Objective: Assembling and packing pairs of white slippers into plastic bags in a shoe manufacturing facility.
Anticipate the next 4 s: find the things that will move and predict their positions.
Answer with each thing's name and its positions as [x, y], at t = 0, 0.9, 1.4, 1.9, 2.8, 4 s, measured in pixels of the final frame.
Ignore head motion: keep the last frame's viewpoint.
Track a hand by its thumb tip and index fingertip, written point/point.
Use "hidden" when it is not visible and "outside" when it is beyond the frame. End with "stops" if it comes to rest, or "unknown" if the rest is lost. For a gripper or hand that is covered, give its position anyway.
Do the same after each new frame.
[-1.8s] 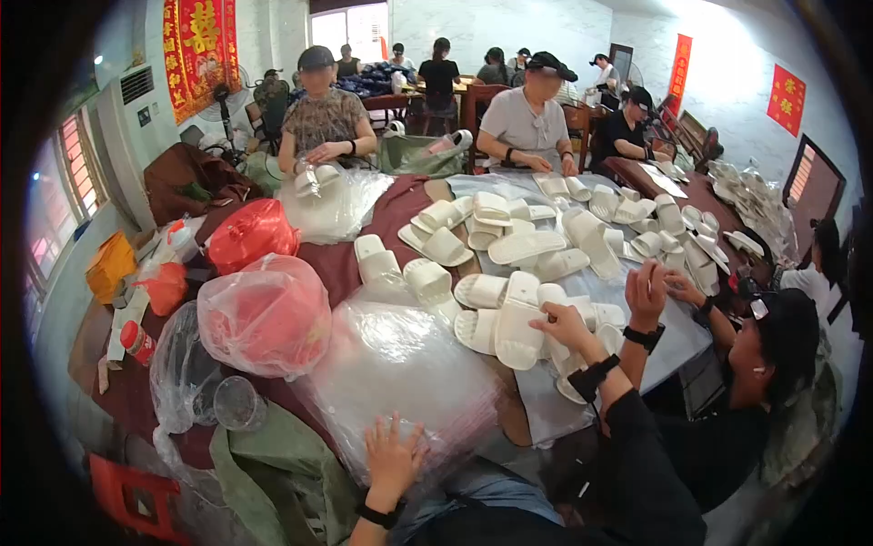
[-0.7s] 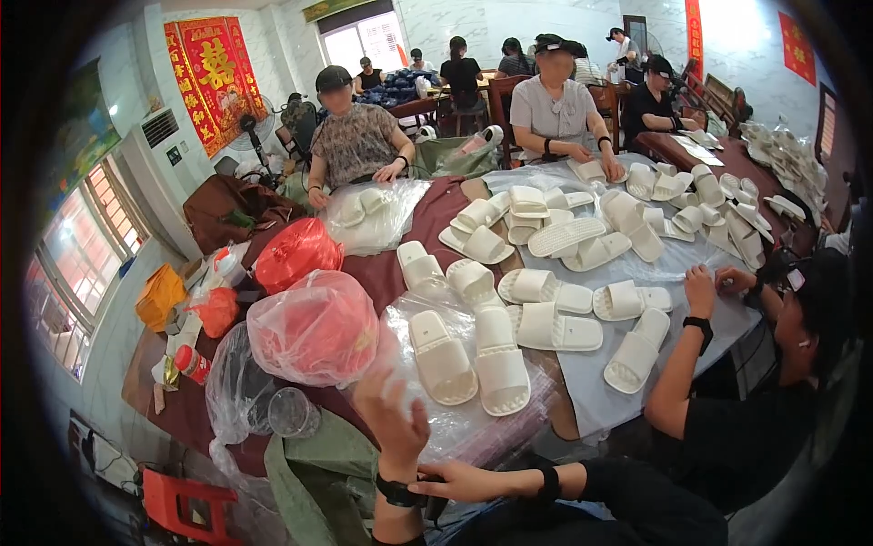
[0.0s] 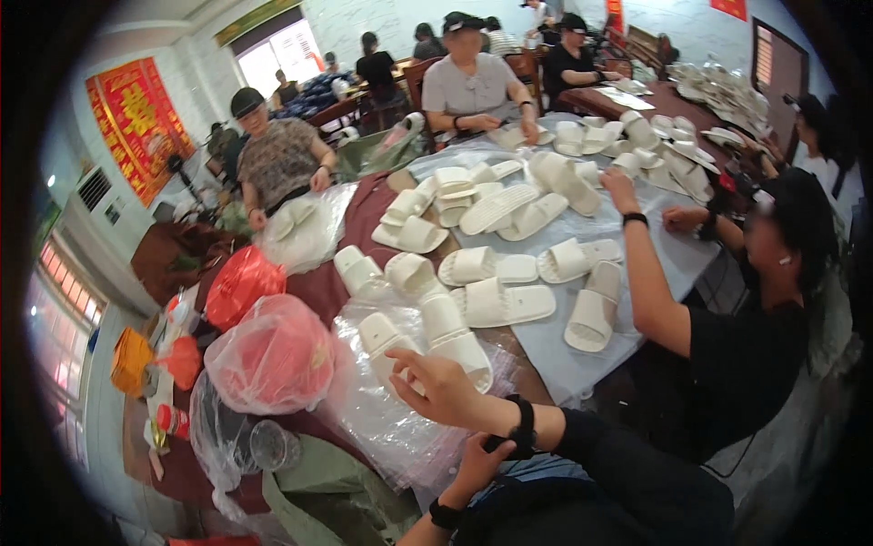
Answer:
pair of white slippers: [424, 348] [429, 352] [423, 353] [482, 429] [492, 400] [471, 378]
left hand: [513, 442]/[509, 432] [433, 431]/[424, 411] [446, 431]/[435, 410] [419, 425]/[410, 397] [426, 419]/[425, 394] [490, 433]/[491, 405]
right hand: [399, 381]/[394, 351] [444, 360]/[434, 342] [417, 365]/[413, 347] [500, 408]/[494, 403] [517, 384]/[502, 387] [490, 386]/[481, 365]

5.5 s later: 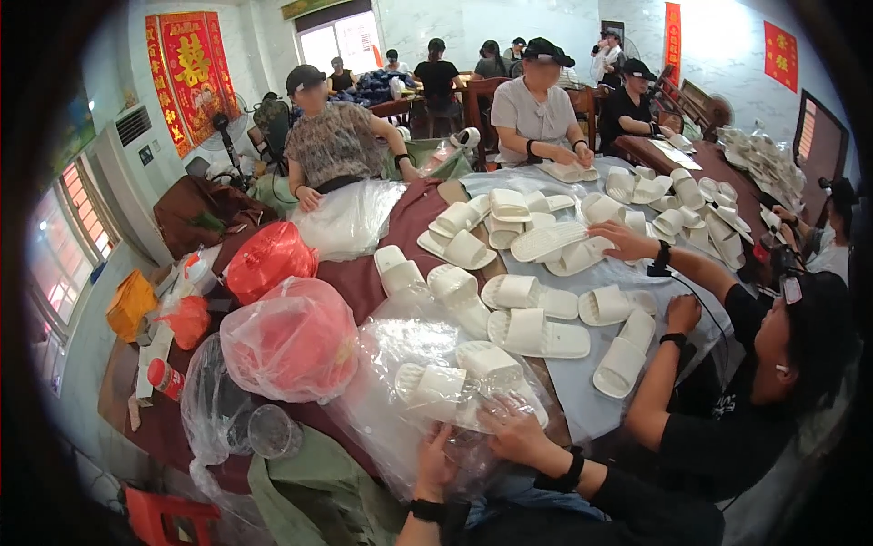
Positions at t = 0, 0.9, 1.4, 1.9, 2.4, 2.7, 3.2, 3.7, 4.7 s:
pair of white slippers: [471, 389] [465, 386] [453, 386] [446, 379] [447, 374] [449, 372] [457, 372] [450, 374] [439, 385]
clear plastic bag: [439, 409] [449, 391] [449, 392] [444, 385] [449, 386] [450, 383] [459, 383] [453, 383] [442, 388]
left hand: [447, 426]/[452, 412] [452, 437]/[452, 426] [454, 440]/[450, 424] [463, 442]/[457, 427] [459, 436]/[454, 425] [456, 433]/[454, 427] [451, 432]/[452, 433] [435, 429]/[449, 419] [457, 434]/[472, 424]
right hand: [492, 436]/[479, 410] [491, 434]/[485, 414] [493, 432]/[488, 398] [489, 425]/[476, 399] [485, 413]/[477, 391] [490, 416]/[491, 392] [508, 473]/[504, 449] [507, 420]/[503, 395] [485, 475]/[471, 452]

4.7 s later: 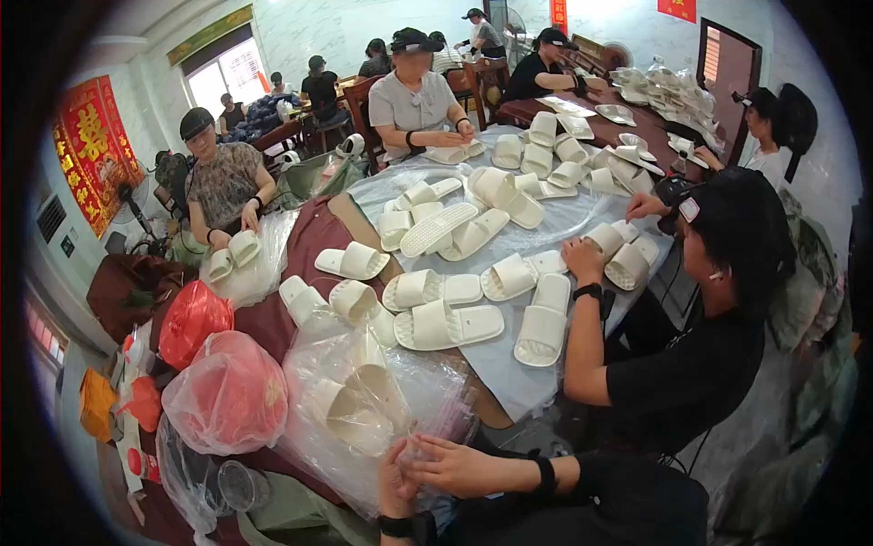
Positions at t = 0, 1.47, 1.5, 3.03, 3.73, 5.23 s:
pair of white slippers: [362, 403] outside outside hidden hidden hidden
clear plastic bag: [364, 405] outside outside hidden hidden hidden
left hand: [397, 443]/[411, 430] outside outside [327, 492]/[351, 470] [327, 440]/[349, 428] [329, 438]/[360, 428]
right hand: [434, 476]/[410, 459] [412, 445]/[391, 428] [412, 446]/[390, 428] [405, 452]/[387, 432] [383, 484]/[374, 473] [384, 475]/[364, 448]

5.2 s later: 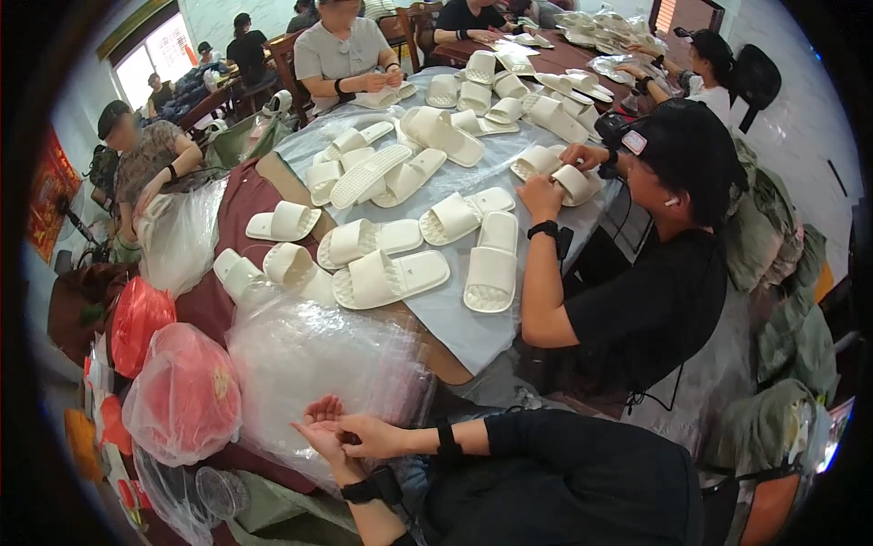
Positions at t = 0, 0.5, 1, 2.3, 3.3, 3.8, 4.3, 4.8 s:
right hand: [350, 451]/[324, 425] [350, 445]/[340, 429] [352, 444]/[344, 432] [352, 446]/[348, 436] [347, 443]/[336, 428] [347, 451]/[323, 427] [347, 458]/[337, 442] [349, 461]/[342, 447]

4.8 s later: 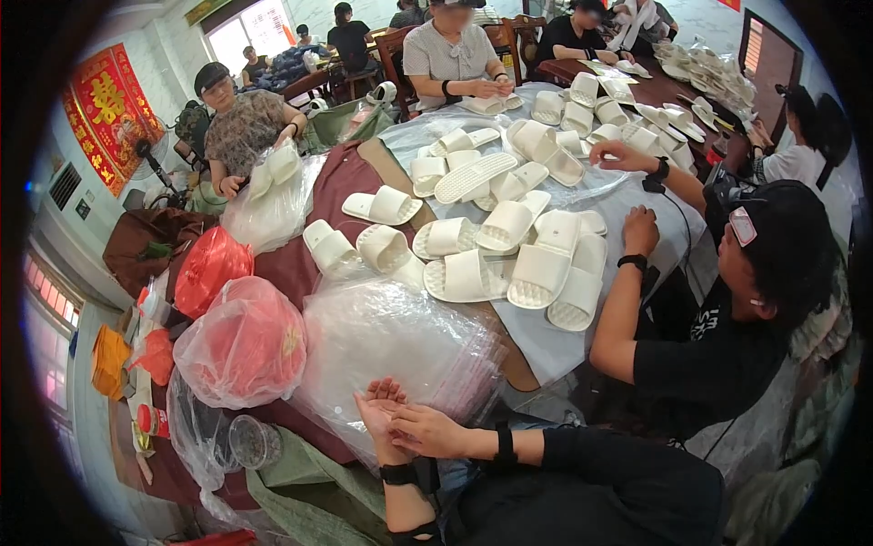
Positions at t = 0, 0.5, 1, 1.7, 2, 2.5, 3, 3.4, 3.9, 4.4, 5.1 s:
left hand: [351, 392]/[373, 382] [350, 391]/[373, 381] [349, 390]/[374, 380] [351, 397]/[374, 384] [351, 388]/[381, 369] [348, 397]/[383, 369] [343, 397]/[376, 361] [316, 405]/[346, 353] [306, 420]/[332, 363] [309, 419]/[336, 364] [330, 413]/[355, 382]
right hand: [397, 443]/[395, 428] [398, 443]/[390, 431] [398, 443]/[393, 430] [401, 445]/[394, 431] [417, 435]/[409, 429] [427, 431]/[397, 425] [429, 430]/[404, 428] [427, 438]/[396, 439] [425, 455]/[396, 456] [424, 448]/[395, 444] [404, 460]/[400, 446]

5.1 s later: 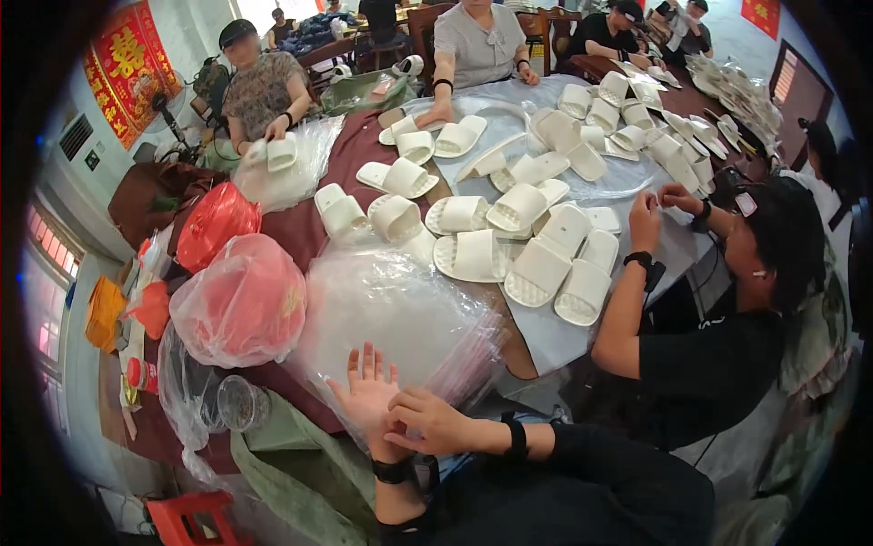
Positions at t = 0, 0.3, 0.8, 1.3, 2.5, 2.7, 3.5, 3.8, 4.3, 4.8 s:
pair of white slippers: [536, 232] [536, 232] [536, 232] [536, 232] [536, 232] [536, 232] [536, 232] [530, 227] [523, 213] [468, 399]
left hand: [323, 381]/[352, 351] [349, 367]/[380, 354] [354, 371]/[382, 361] [358, 370]/[384, 362] [358, 367]/[386, 362] [357, 366]/[385, 361] [420, 380]/[413, 360] [432, 390]/[418, 364] [413, 395]/[414, 368] [405, 398]/[398, 376]
right hand: [395, 436]/[392, 421] [397, 437]/[389, 417] [391, 443]/[388, 421] [395, 436]/[388, 414] [394, 428]/[389, 407] [395, 428]/[386, 408] [524, 258]/[538, 237] [524, 227]/[541, 197] [525, 213]/[531, 205] [503, 356]/[487, 368]

